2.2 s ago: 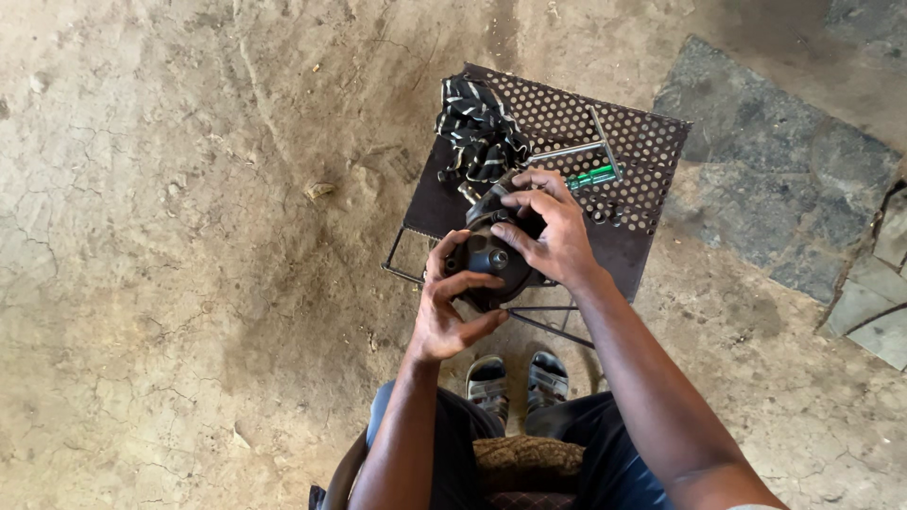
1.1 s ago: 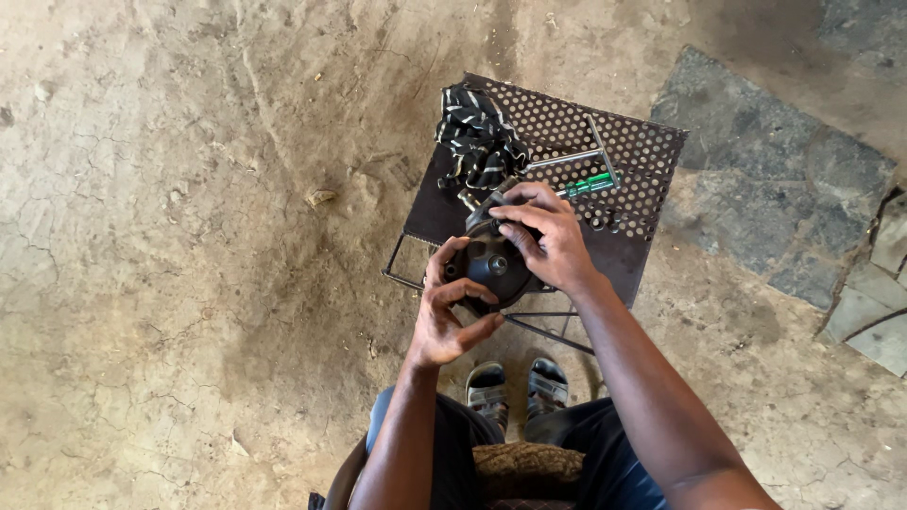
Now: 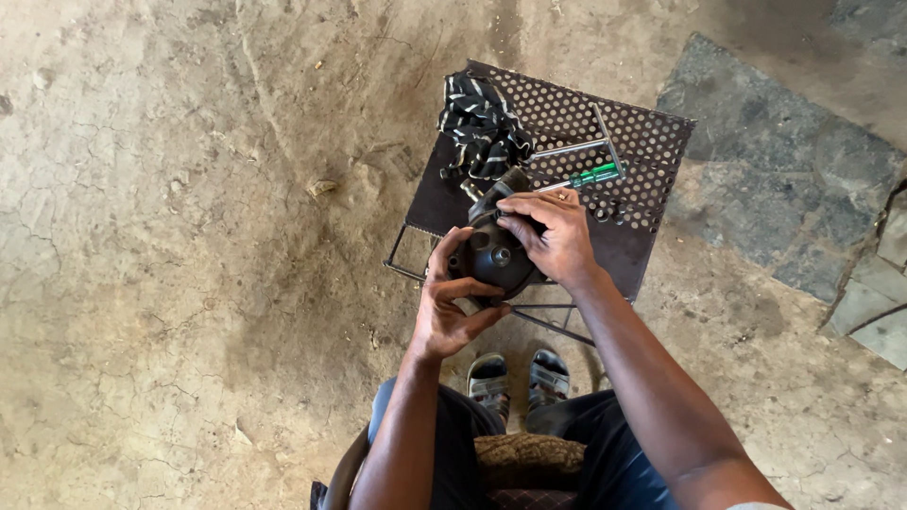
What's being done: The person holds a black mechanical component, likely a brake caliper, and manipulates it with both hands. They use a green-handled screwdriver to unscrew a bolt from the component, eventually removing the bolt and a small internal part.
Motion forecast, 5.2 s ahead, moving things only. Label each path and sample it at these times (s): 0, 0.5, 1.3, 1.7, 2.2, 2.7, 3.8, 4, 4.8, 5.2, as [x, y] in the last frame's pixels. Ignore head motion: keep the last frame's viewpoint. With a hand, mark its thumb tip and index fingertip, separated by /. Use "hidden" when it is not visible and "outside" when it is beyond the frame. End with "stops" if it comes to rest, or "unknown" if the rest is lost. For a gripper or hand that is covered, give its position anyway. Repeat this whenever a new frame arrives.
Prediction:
black metal mechanical component: [499, 248] [504, 247] [534, 235] [532, 236] [529, 237] [532, 237] [525, 235] [527, 233] [517, 231] [518, 227]
left hand: [507, 315]/[499, 292] [509, 311]/[496, 290] [528, 206]/[519, 188] [526, 206]/[518, 189] [526, 207]/[518, 190] [527, 207]/[517, 189] [504, 258]/[507, 233] [517, 252]/[512, 228] [484, 224]/[480, 208] [484, 223]/[480, 206]
right hand: [499, 219]/[502, 205] [521, 204]/[527, 190] [642, 208]/[642, 200] [632, 214]/[633, 203] [636, 202]/[640, 192] [631, 211]/[638, 199] [656, 213]/[652, 209] [645, 211]/[642, 208] [635, 213]/[642, 203] [626, 174]/[640, 167]

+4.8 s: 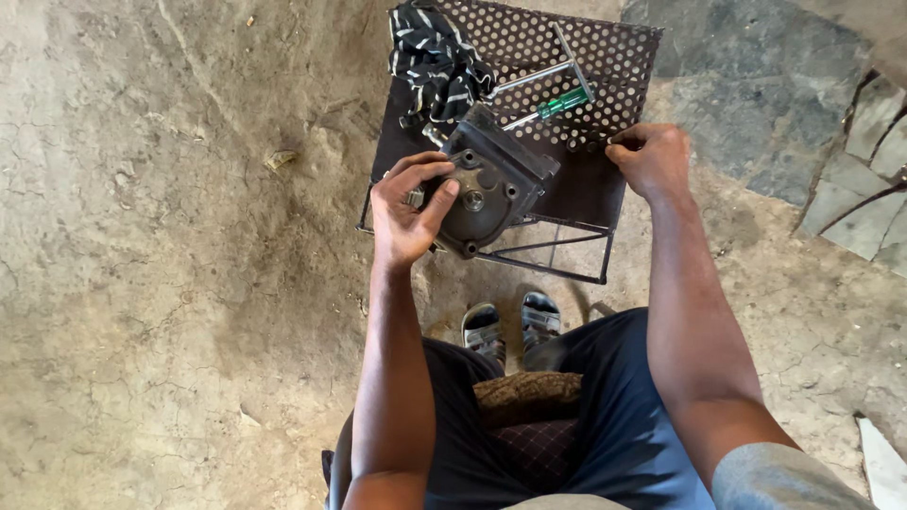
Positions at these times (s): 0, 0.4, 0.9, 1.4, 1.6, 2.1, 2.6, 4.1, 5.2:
black metal mechanical component: [489, 184] [491, 180] [490, 183] [488, 183] [486, 183] [480, 184] [481, 187] [469, 193] [475, 196]
green-handled screwdriver: [550, 109] [550, 109] [550, 109] [548, 102] [589, 52] [446, 160] [463, 159] [360, 174] [464, 154]
metal T-handle wrench: [543, 74] [543, 74] [541, 59] [524, 63] stops
left hand: [453, 181]/[447, 165] [453, 180]/[447, 162] [454, 184]/[448, 164] [486, 234]/[461, 155] [473, 214]/[459, 158] [467, 198]/[476, 180] [466, 202]/[478, 187] [464, 273]/[440, 152] [463, 280]/[450, 161]
right hand: [612, 148]/[618, 137] [599, 106]/[613, 97] [595, 69]/[602, 63] [577, 59]/[605, 58] [640, 31]/[655, 19] [566, 115]/[587, 71] [575, 104]/[601, 59] [545, 160]/[535, 112] [565, 178]/[559, 129]

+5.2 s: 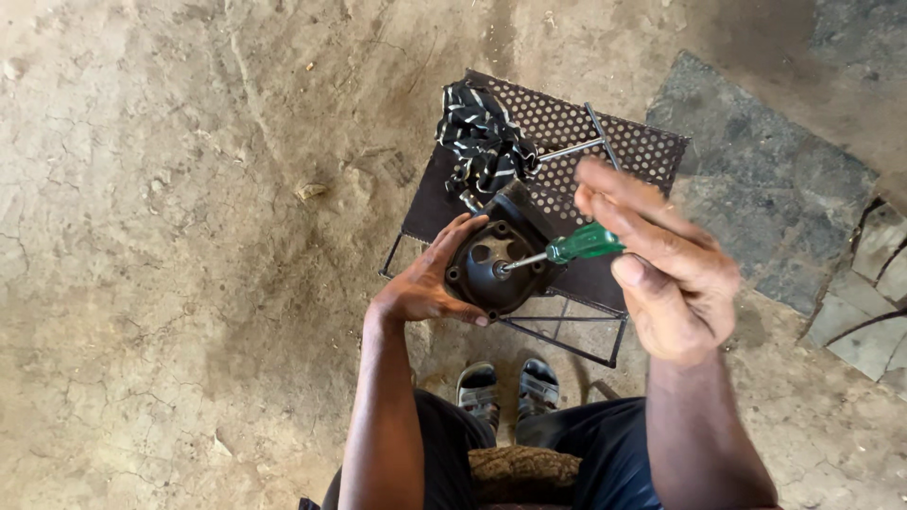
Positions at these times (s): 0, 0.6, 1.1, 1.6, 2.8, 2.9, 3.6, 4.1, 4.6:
right hand: [614, 261]/[616, 219] [610, 247]/[609, 215] [593, 256]/[605, 225] [590, 264]/[616, 222] [597, 263]/[606, 230] [608, 254]/[607, 221] [609, 263]/[603, 223] [601, 264]/[600, 217] [586, 255]/[602, 216]

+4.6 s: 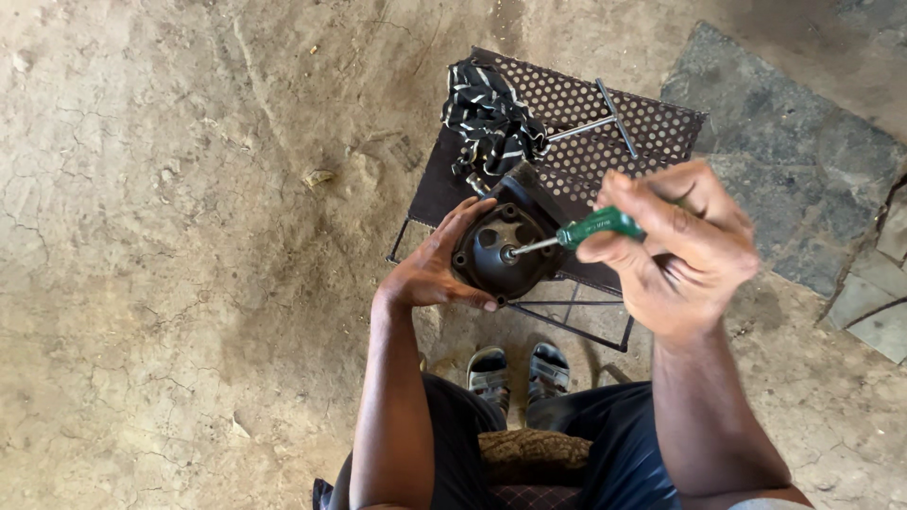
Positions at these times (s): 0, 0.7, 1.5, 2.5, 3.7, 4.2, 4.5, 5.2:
green-handled screwdriver: [577, 234] [574, 232] [570, 242] [569, 237] [570, 233] [568, 245] [563, 247] [561, 235]
right hand: [598, 241]/[616, 200] [611, 244]/[615, 194] [614, 258]/[607, 220] [613, 245]/[611, 206] [595, 244]/[607, 198] [582, 260]/[608, 217] [598, 260]/[590, 221] [594, 254]/[587, 217]

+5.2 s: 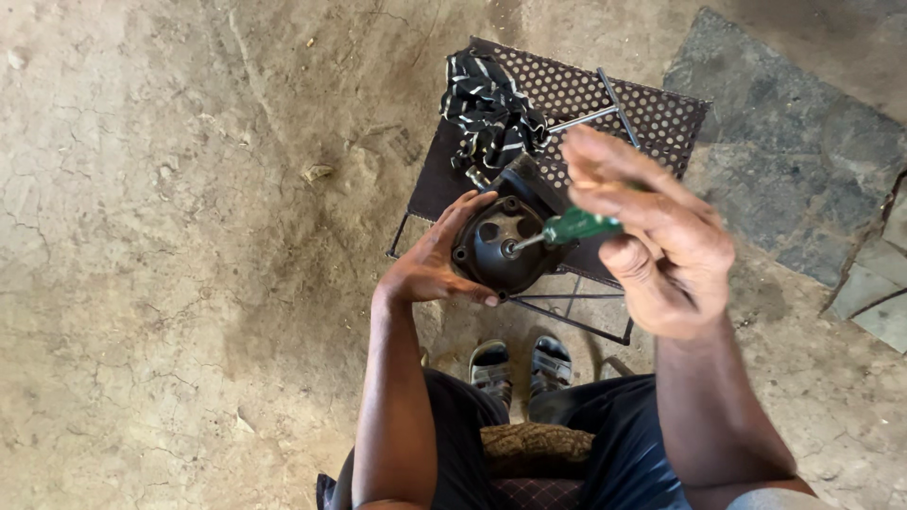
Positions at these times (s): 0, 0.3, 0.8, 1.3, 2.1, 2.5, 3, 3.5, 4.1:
right hand: [598, 247]/[590, 209] [595, 245]/[599, 208] [612, 241]/[602, 199] [574, 246]/[588, 210] [592, 241]/[592, 213] [582, 227]/[597, 186] [584, 227]/[599, 183] [602, 239]/[625, 201] [605, 246]/[614, 201]

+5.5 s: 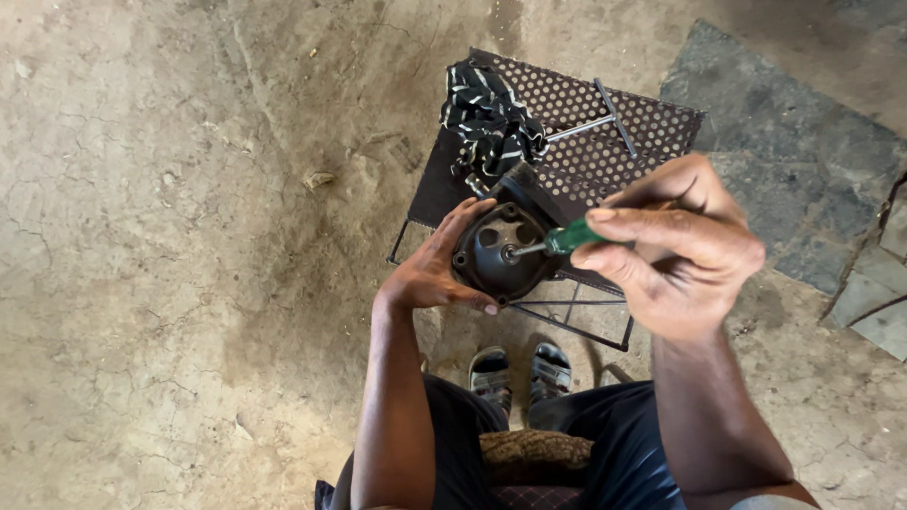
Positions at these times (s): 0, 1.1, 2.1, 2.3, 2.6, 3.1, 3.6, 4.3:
right hand: [592, 251]/[607, 220] [600, 251]/[614, 223] [598, 264]/[611, 229] [589, 271]/[608, 221] [624, 246]/[626, 225] [609, 248]/[619, 212] [611, 249]/[615, 217] [609, 256]/[614, 238]

